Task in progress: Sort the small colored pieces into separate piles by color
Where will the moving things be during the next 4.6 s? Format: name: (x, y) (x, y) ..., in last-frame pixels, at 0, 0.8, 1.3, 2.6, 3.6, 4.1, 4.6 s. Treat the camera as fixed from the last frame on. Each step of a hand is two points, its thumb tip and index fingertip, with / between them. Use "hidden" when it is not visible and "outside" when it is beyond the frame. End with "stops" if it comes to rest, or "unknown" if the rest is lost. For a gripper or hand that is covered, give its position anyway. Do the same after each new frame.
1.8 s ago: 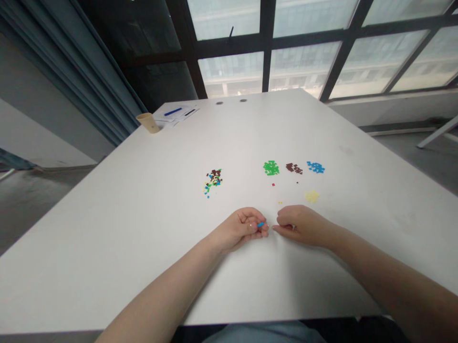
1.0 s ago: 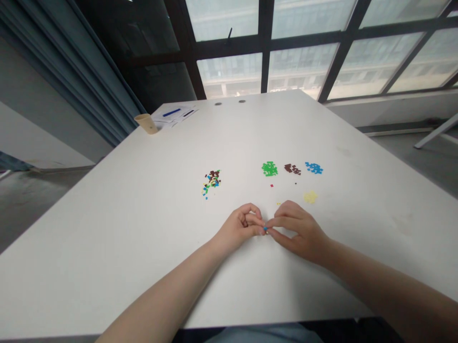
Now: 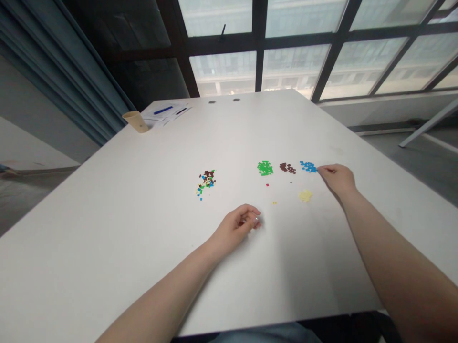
small blue piece: (201, 199) (228, 202) (245, 204) (258, 219) (275, 194) (318, 171) hidden
left hand: (259, 218)/(262, 217) (200, 201)/(201, 200) (242, 202)/(244, 201) (258, 219)/(258, 219) (257, 219)/(256, 220) (257, 218)/(256, 220) (255, 214)/(256, 217)
right hand: (319, 169)/(320, 170) (272, 210)/(288, 218) (273, 207)/(288, 216) (266, 222)/(263, 220) (281, 195)/(279, 196) (321, 171)/(321, 172) (326, 171)/(319, 170)

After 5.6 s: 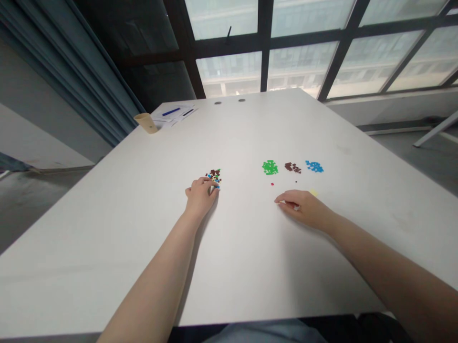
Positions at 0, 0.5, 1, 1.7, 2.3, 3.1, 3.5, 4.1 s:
blue rectangular piece: hidden (222, 183) (254, 204) (257, 206) (259, 207) (289, 185) (331, 172) (323, 170)
left hand: (217, 189)/(219, 186) (222, 185)/(224, 182) (252, 206)/(253, 203) (256, 210)/(257, 204) (258, 212)/(257, 205) (263, 218)/(261, 216) (262, 219)/(261, 219) (250, 208)/(251, 208)
right hand: (282, 204)/(276, 206) (281, 204)/(276, 206) (280, 206)/(275, 208) (280, 207)/(275, 210) (280, 208)/(274, 207) (292, 189)/(289, 184) (333, 173)/(334, 173) (325, 170)/(328, 171)

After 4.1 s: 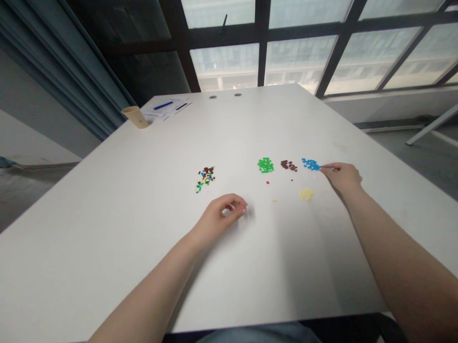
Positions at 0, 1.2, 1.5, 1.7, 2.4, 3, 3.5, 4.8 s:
small green piece: hidden hidden (223, 188) (241, 200) (252, 214) (258, 218) hidden hidden
left hand: (244, 208)/(245, 208) (208, 184)/(208, 185) (220, 190)/(220, 193) (239, 201)/(238, 200) (247, 219)/(251, 214) (251, 223)/(255, 221) (212, 184)/(212, 178) (233, 194)/(235, 193)
right hand: (321, 168)/(324, 169) (261, 233)/(262, 236) (264, 229)/(265, 233) (263, 229)/(264, 232) (265, 224)/(265, 227) (263, 220)/(258, 220) (283, 168)/(281, 171) (253, 216)/(253, 220)

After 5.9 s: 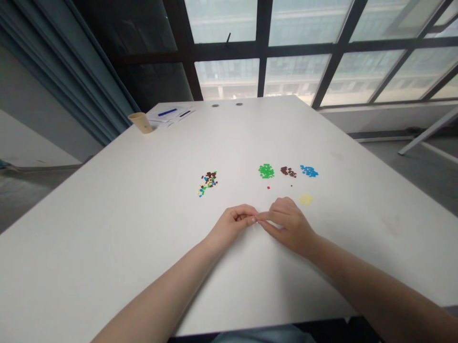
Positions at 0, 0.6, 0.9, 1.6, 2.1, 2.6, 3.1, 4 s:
tiny blue piece: (256, 219) (318, 183) (320, 178) hidden hidden hidden hidden hidden
long green piece: hidden hidden hidden hidden (243, 202) (256, 211) (257, 214) (274, 169)
left hand: (259, 219)/(260, 219) (254, 216)/(255, 216) (252, 214)/(254, 215) (204, 194)/(203, 195) (237, 205)/(238, 205) (248, 214)/(239, 212) (250, 217)/(244, 215) (197, 201)/(200, 197)
right hand: (261, 221)/(257, 221) (319, 184)/(320, 184) (323, 181)/(323, 180) (288, 196)/(278, 196) (281, 202)/(272, 204) (265, 217)/(261, 213) (264, 215)/(259, 216) (277, 169)/(276, 170)

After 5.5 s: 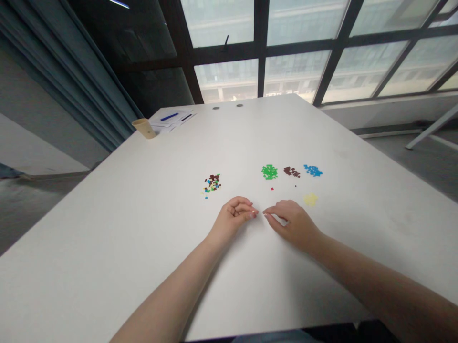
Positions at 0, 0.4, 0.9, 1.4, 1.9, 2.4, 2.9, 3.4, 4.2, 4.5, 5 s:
tiny yellow piece: (254, 212) (261, 218) (265, 215) (306, 191) (305, 189) (307, 195) hidden hidden hidden hidden hidden
small blue piece: (206, 198) (206, 198) (206, 198) (206, 198) (206, 198) (206, 198) (206, 198) (206, 198) hidden hidden (241, 205)
left hand: (256, 213)/(251, 206) (264, 219)/(258, 210) (264, 219)/(258, 210) (259, 214)/(253, 206) (255, 211)/(250, 204) (254, 211)/(250, 203) (255, 211)/(250, 204) (253, 207)/(250, 204) (205, 197)/(207, 198) (204, 198)/(207, 198) (239, 208)/(238, 205)
right hand: (267, 216)/(264, 218) (273, 216)/(264, 216) (271, 215)/(267, 217) (309, 191)/(308, 193) (316, 190)/(307, 191) (318, 193)/(308, 196) (317, 194)/(307, 196) (315, 190)/(309, 190) (284, 208)/(289, 213) stops

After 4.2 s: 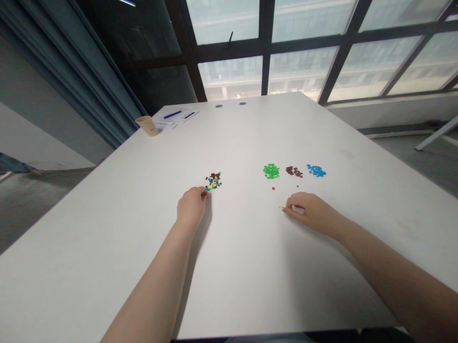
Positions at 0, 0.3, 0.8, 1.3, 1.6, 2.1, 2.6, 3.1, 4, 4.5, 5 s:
small blue piece: hidden hidden (241, 204) (258, 218) (262, 219) (265, 218) (327, 175) (327, 176) hidden hidden hidden
blue square piece: hidden hidden hidden hidden hidden hidden hidden hidden (219, 184) (255, 211) (264, 221)
left hand: (205, 195)/(208, 196) (204, 196)/(208, 197) (239, 207)/(238, 204) (255, 219)/(253, 216) (261, 219)/(253, 216) (264, 220)/(254, 216) (246, 204)/(242, 203) (196, 187)/(198, 183) (220, 188)/(220, 185) (255, 215)/(255, 209) (266, 225)/(264, 220)
right hand: (285, 208)/(290, 214) (285, 208)/(290, 214) (283, 211)/(288, 216) (273, 222)/(275, 226) (268, 222)/(265, 221) (268, 219)/(265, 220) (332, 178)/(332, 178) (329, 178)/(330, 180) (299, 189)/(296, 190) (282, 207)/(278, 208) (271, 224)/(268, 219)

